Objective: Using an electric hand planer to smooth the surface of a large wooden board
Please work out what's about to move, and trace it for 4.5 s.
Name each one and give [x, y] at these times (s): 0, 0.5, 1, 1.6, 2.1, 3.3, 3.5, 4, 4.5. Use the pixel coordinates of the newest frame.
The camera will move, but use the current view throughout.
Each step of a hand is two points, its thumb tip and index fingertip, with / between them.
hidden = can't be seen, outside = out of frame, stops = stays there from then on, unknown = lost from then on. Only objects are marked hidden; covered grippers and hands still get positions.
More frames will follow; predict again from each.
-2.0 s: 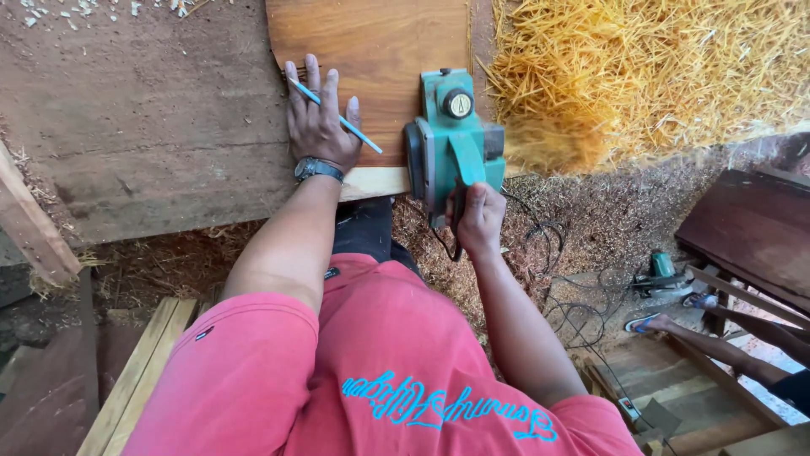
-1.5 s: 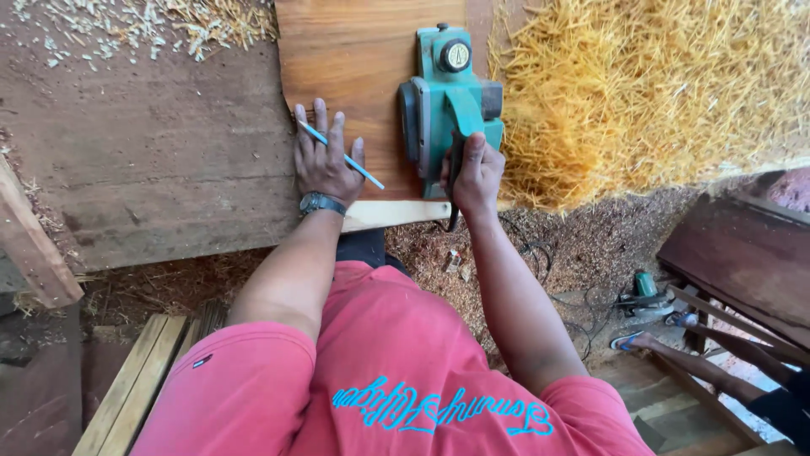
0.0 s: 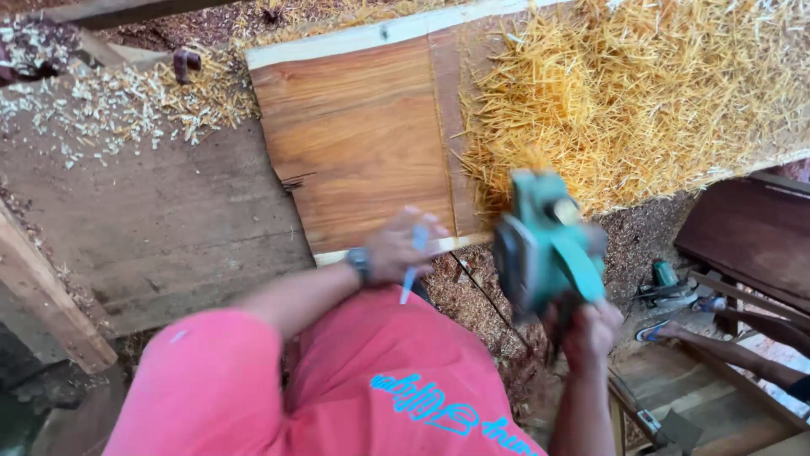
green electric hand planer: [549, 251] [581, 375] [503, 293] [442, 269] [436, 243] [408, 169] [424, 229] [424, 255] [406, 189]
light blue pencil: [414, 261] [351, 216] [286, 168] [328, 175] [331, 181] [316, 183] [326, 182] [325, 180] [302, 179]
pile of yellow wood shavings: [570, 108] [656, 122] [628, 167] stops
left hand: [431, 267]/[443, 252] [556, 101]/[562, 89] [307, 143]/[274, 123] [312, 174]/[302, 172] [312, 177]/[305, 180] [313, 167]/[293, 160] [316, 168]/[303, 167] [317, 164]/[298, 158] [312, 161]/[285, 142]
right hand: [560, 299]/[579, 316] [592, 407]/[580, 411] [520, 340]/[503, 345] [458, 318]/[457, 323] [451, 287]/[446, 291] [434, 150]/[441, 152] [445, 265]/[437, 290] [443, 303]/[436, 311] [427, 224]/[416, 239]

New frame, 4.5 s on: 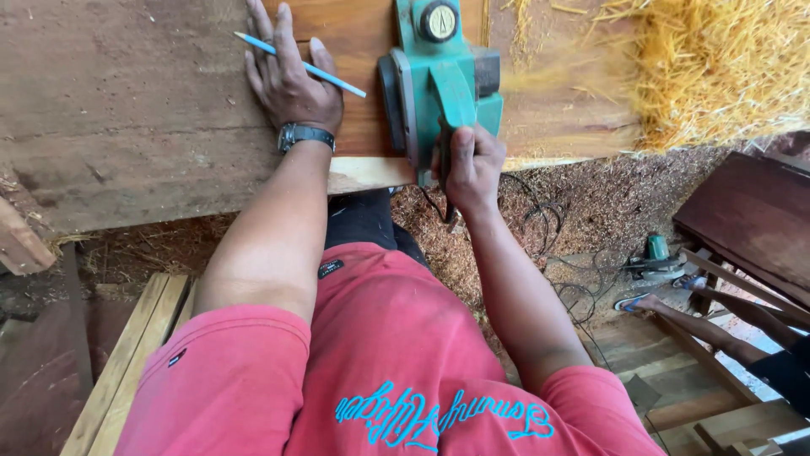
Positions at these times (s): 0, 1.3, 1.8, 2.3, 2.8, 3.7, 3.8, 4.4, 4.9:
green electric hand planer: [442, 82] [530, 68] [533, 63] [520, 157] [530, 33] [515, 139] [518, 126] [512, 89] [509, 160]
light blue pencil: [301, 65] [302, 62] [326, 80] [331, 93] stops
left hand: [316, 41]/[282, 5] [312, 36]/[282, 1] [369, 87]/[325, 21] [364, 149]/[327, 43] [369, 153]/[326, 40] [360, 154]/[327, 45] [361, 156]/[325, 46] [361, 153]/[324, 45] [358, 150]/[325, 44]
right hand: [465, 131]/[441, 156] [558, 102]/[521, 128] [559, 94]/[521, 120] [533, 198]/[507, 215] [555, 34]/[524, 79] [514, 170]/[502, 190] [519, 150]/[504, 175] [520, 98]/[503, 136] [518, 193]/[497, 216]

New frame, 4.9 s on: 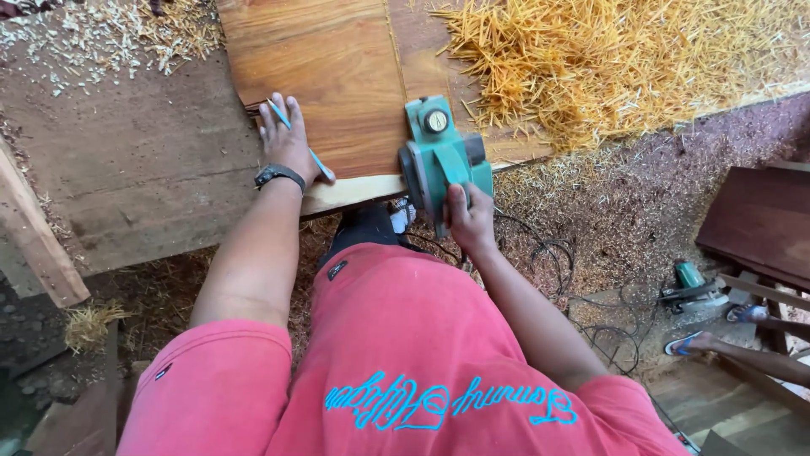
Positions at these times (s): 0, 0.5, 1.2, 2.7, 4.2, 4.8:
green electric hand planer: [442, 160] [421, 72] [446, 181] [444, 172] [551, 302] [450, 192]
pile of yellow wood shavings: [563, 66] [563, 66] [563, 66] [563, 66] hidden [671, 12]
right hand: [454, 184]/[446, 212] [427, 75]/[422, 113] [462, 205]/[452, 231] [457, 196]/[448, 220] [562, 325]/[540, 332] [462, 222]/[460, 246]

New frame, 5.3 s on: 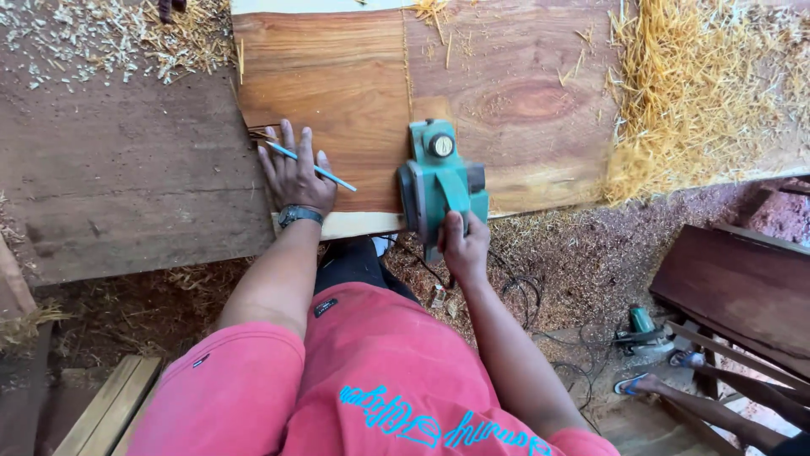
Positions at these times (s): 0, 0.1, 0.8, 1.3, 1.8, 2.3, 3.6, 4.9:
green electric hand planer: [442, 185] [439, 161] [435, 109] [443, 221] [435, 144] [426, 69] [441, 197] outside
right hand: [452, 209]/[443, 238] [451, 185]/[440, 215] [455, 126]/[437, 160] [458, 252]/[441, 273] [452, 164]/[438, 194] [448, 74]/[433, 111] [459, 228]/[441, 251] outside/[424, 13]

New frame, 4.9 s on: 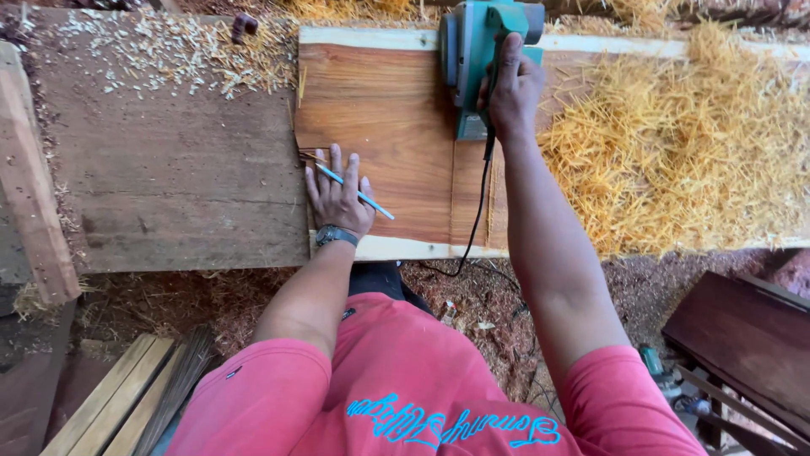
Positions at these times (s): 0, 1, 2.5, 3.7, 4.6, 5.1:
green electric hand planer: [489, 43] [474, 281] [489, 83] [479, 230] [485, 176] [480, 209]
right hand: [516, 43]/[485, 67] [488, 314]/[466, 327] [515, 84]/[484, 106] [491, 258]/[476, 280] [491, 192]/[475, 222] [492, 231]/[474, 258]

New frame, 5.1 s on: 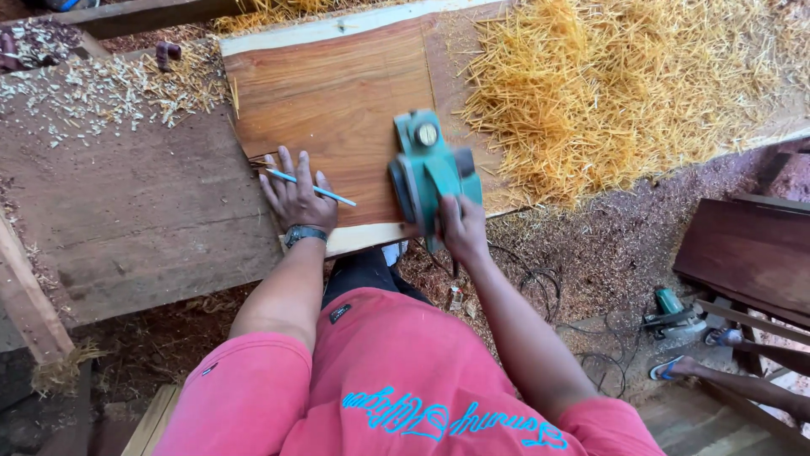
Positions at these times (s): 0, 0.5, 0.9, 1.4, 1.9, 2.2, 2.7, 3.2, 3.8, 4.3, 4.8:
green electric hand planer: [432, 175] [445, 230] [430, 173] [410, 86] [436, 203] [446, 244] [429, 161] [420, 108] [446, 240] [431, 162] [413, 81]
right hand: [447, 193]/[438, 225] [459, 259]/[451, 280] [444, 193]/[436, 221] [427, 86]/[421, 124] [452, 228]/[446, 256] [459, 274]/[450, 294] [439, 180]/[435, 209] [431, 109]/[427, 144] [458, 273]/[450, 293] [444, 182]/[437, 212] [431, 91]/[423, 128]

